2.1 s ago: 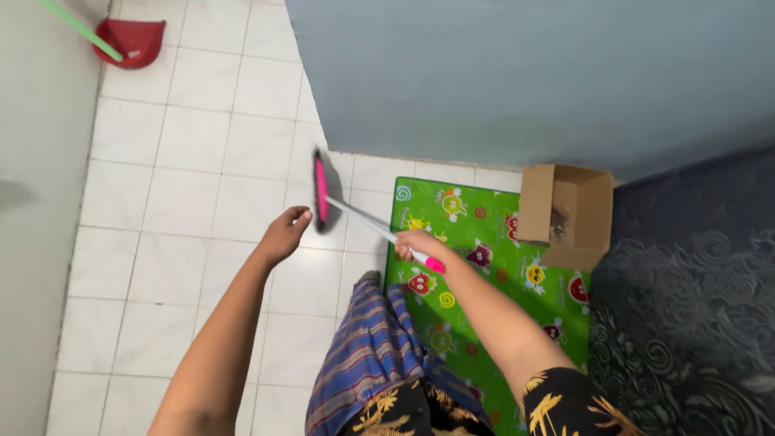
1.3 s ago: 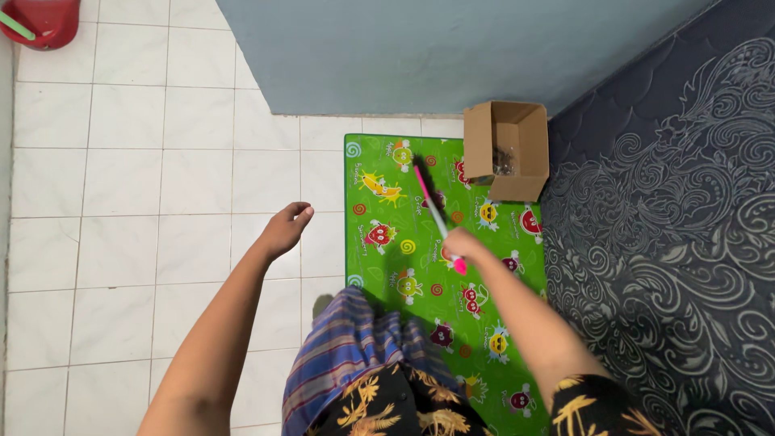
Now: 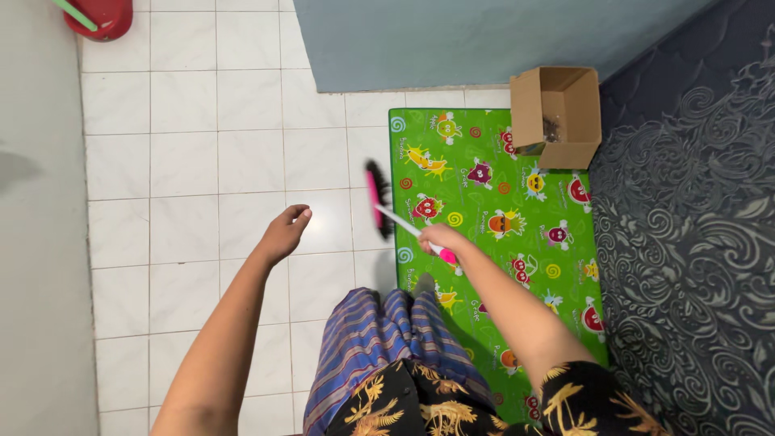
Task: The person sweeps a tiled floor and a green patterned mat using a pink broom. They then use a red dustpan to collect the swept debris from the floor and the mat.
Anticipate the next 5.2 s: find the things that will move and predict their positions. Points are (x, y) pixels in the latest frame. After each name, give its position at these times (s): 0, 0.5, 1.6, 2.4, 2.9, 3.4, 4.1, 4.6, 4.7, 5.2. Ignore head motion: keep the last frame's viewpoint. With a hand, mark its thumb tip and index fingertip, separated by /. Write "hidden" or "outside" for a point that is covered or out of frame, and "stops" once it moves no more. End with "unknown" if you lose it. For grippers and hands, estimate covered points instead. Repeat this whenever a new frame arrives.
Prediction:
pink broom with gray handle: (401, 222) (435, 194) (504, 251) (491, 295) (622, 345) (577, 334) (666, 333) (616, 303) (604, 293) (674, 281)
left hand: (309, 212)/(306, 209) (340, 200)/(335, 196) (433, 222)/(423, 217) (472, 275)/(458, 266) (519, 306)/(504, 294) (510, 316)/(492, 305) (566, 297)/(546, 285) (578, 273)/(559, 265) (588, 267)/(568, 260) (587, 246)/(568, 239)
right hand: (418, 239)/(419, 243) (463, 232)/(458, 219) (524, 298)/(520, 282) (521, 339)/(512, 323) (626, 384)/(622, 387) (589, 368)/(581, 362) (672, 366)/(665, 366) (630, 340)/(625, 341) (633, 333)/(620, 319) (702, 310)/(690, 308)

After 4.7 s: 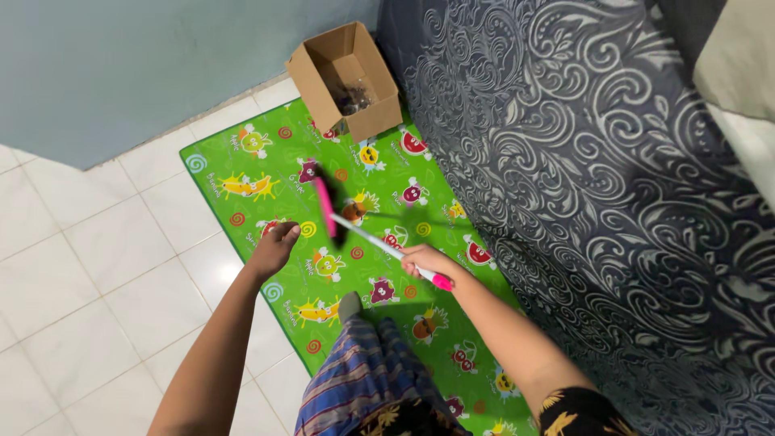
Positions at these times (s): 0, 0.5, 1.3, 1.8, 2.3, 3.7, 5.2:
pink broom with gray handle: (369, 236) (422, 199) (257, 198) (266, 138) (190, 166) (153, 85) (151, 273)
left hand: (297, 228)/(295, 225) (286, 207)/(284, 205) (164, 275)/(167, 273) (141, 275)/(146, 272) (98, 256)/(109, 256) (51, 203)/(67, 206) (248, 429)/(254, 423)
right hand: (404, 263)/(395, 254) (450, 216)/(445, 217) (301, 195)/(301, 199) (290, 146)/(292, 149) (225, 150)/(229, 156) (188, 60)/(194, 65) (149, 243)/(157, 245)

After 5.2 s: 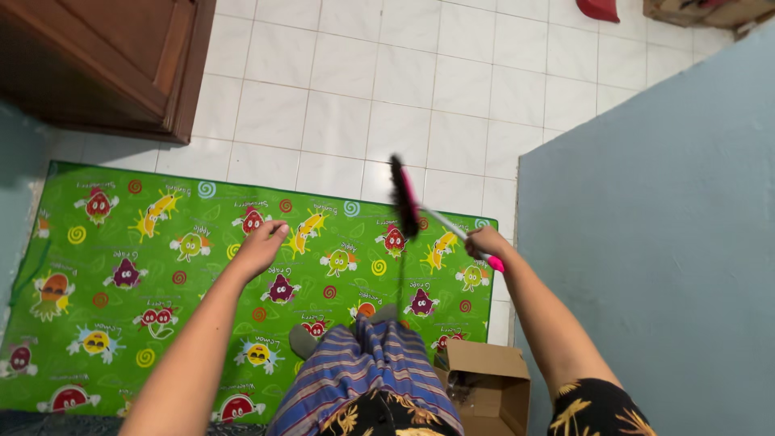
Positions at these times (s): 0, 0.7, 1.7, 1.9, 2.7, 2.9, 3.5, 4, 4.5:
pink broom with gray handle: (444, 223) (366, 231) (330, 232) (305, 291) (397, 247) (404, 236) (313, 373) (344, 234) (245, 308)
left hand: (286, 228)/(283, 224) (297, 235)/(295, 231) (244, 291)/(245, 286) (252, 317)/(254, 311) (294, 403)/(293, 394) (291, 386)/(288, 378) (265, 399)/(266, 391) (221, 341)/(223, 335) (170, 371)/(177, 363)
right hand: (467, 241)/(461, 241) (415, 252)/(407, 243) (377, 236)/(371, 229) (355, 285)/(346, 277) (414, 260)/(422, 263) (418, 251)/(429, 253) (366, 357)/(354, 362) (374, 253)/(378, 251) (288, 299)/(290, 299)

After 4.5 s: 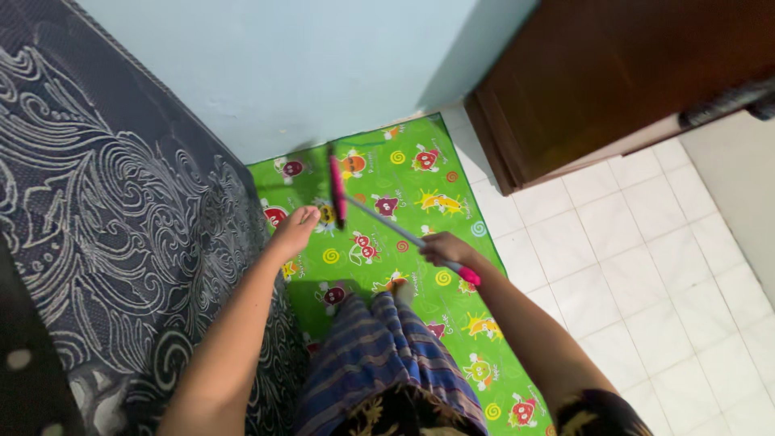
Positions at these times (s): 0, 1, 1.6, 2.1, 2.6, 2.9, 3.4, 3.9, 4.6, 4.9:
pink broom with gray handle: (386, 223) (448, 175) (533, 155) (456, 106) (491, 171) (504, 197) (473, 188) (520, 211) (543, 182) (576, 193)
left hand: (317, 213)/(315, 210) (321, 158)/(318, 156) (417, 94)/(411, 95) (383, 53)/(380, 55) (401, 48)/(397, 52) (433, 56)/(429, 59) (469, 82)/(466, 83) (453, 57)/(449, 59) (479, 63)/(471, 62) (495, 70)/(487, 69)
right hand: (422, 249)/(418, 249) (472, 199)/(472, 202) (544, 178)/(539, 180) (460, 138)/(455, 136) (497, 196)/(493, 197) (485, 219)/(483, 223) (470, 229)/(467, 226) (501, 228)/(501, 230) (533, 201)/(529, 201) (558, 214)/(553, 214)

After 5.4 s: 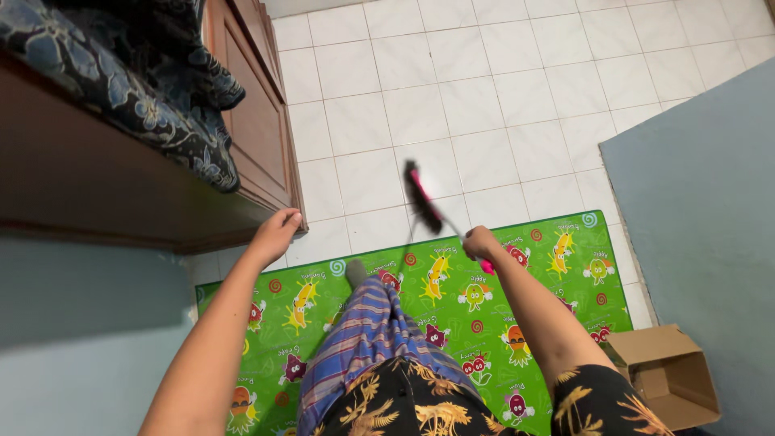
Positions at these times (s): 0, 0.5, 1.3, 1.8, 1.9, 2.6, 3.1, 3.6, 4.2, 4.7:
pink broom with gray handle: (449, 223) (396, 212) (419, 183) (352, 192) (362, 182) (314, 161) (362, 138) (344, 148) (401, 128) (364, 117)
left hand: (298, 216)/(296, 214) (308, 214)/(305, 210) (287, 207)/(284, 204) (271, 181)/(269, 178) (260, 184)/(259, 182) (246, 196)/(245, 196) (250, 191)/(246, 190) (272, 176)/(268, 176) (274, 177)/(271, 178) (275, 159)/(271, 161)
right hand: (464, 246)/(462, 245) (432, 240)/(431, 230) (433, 209)/(433, 211) (385, 209)/(385, 202) (390, 198)/(389, 190) (352, 175)/(350, 170) (384, 155)/(382, 158) (379, 159)/(377, 158) (421, 147)/(421, 148) (396, 136)/(394, 132)

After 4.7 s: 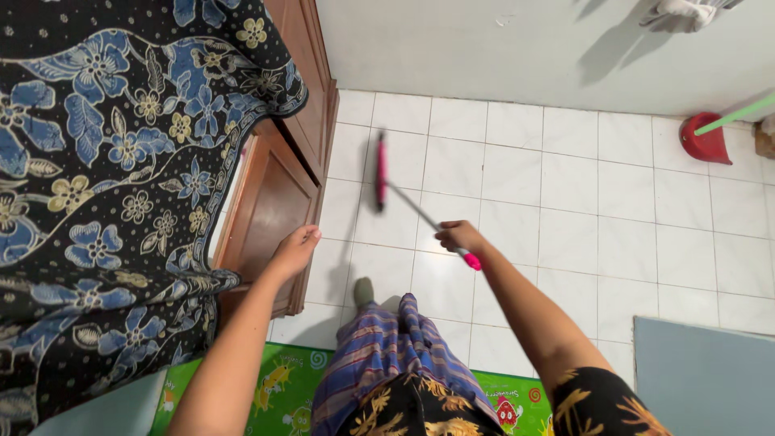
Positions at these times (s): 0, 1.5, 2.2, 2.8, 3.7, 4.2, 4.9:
pink broom with gray handle: (415, 207) (369, 204) (430, 180) (398, 177) (348, 159) (482, 170) (457, 187)
left hand: (318, 233)/(315, 229) (304, 207)/(303, 205) (328, 185)/(326, 184) (293, 159)/(291, 161) (284, 158)/(283, 160) (345, 156)/(341, 158) (416, 127)/(409, 130)
right hand: (440, 236)/(439, 228) (394, 228)/(394, 222) (450, 214)/(450, 208) (417, 201)/(417, 197) (375, 173)/(372, 171) (497, 189)/(493, 194) (485, 214)/(480, 210)

